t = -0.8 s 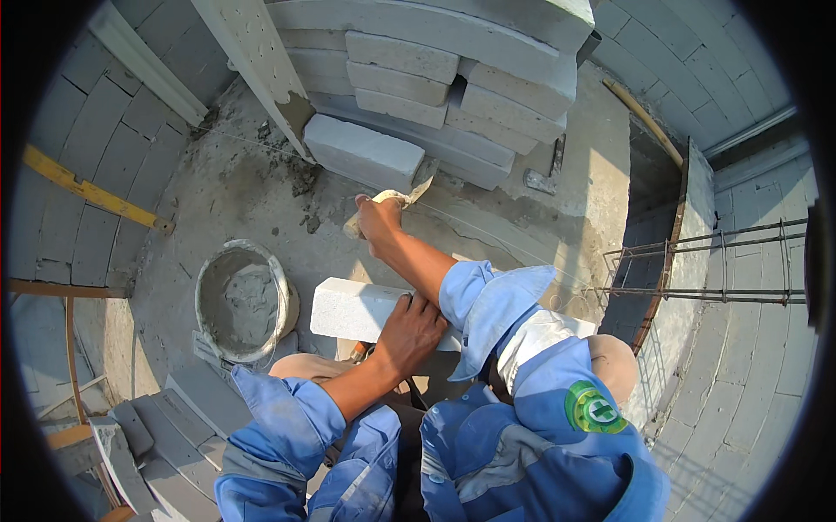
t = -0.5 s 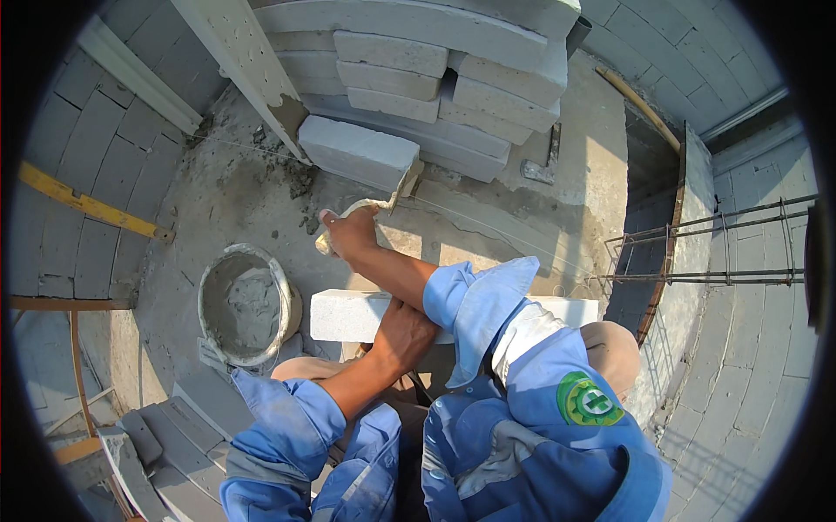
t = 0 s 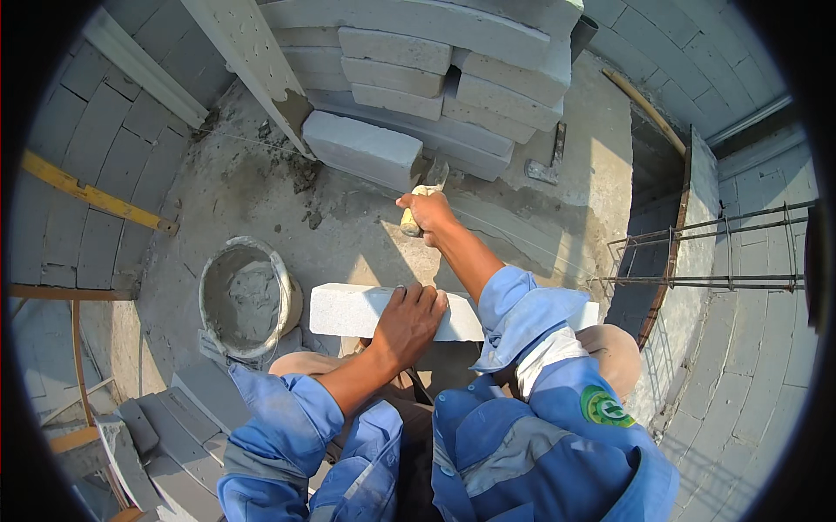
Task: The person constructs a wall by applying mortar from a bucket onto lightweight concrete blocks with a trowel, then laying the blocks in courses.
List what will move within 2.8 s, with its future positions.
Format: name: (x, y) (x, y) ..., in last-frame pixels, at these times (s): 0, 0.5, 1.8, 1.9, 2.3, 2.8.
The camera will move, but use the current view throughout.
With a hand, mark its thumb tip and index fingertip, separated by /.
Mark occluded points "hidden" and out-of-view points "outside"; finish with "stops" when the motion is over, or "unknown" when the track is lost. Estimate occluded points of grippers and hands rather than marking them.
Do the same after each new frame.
mortar trowel with pale handle: (425, 193) (407, 190) (397, 208) (416, 205) (413, 196) (390, 185)
left hand: (429, 320)/(437, 296) (425, 317)/(432, 298) (419, 321)/(427, 297) (420, 321)/(428, 297) (411, 326)/(425, 292) (407, 325)/(413, 303)
right hand: (396, 199)/(404, 201) (377, 206)/(394, 200) (361, 218)/(380, 216) (379, 213)/(394, 212) (386, 199)/(393, 203) (347, 180)/(352, 191)

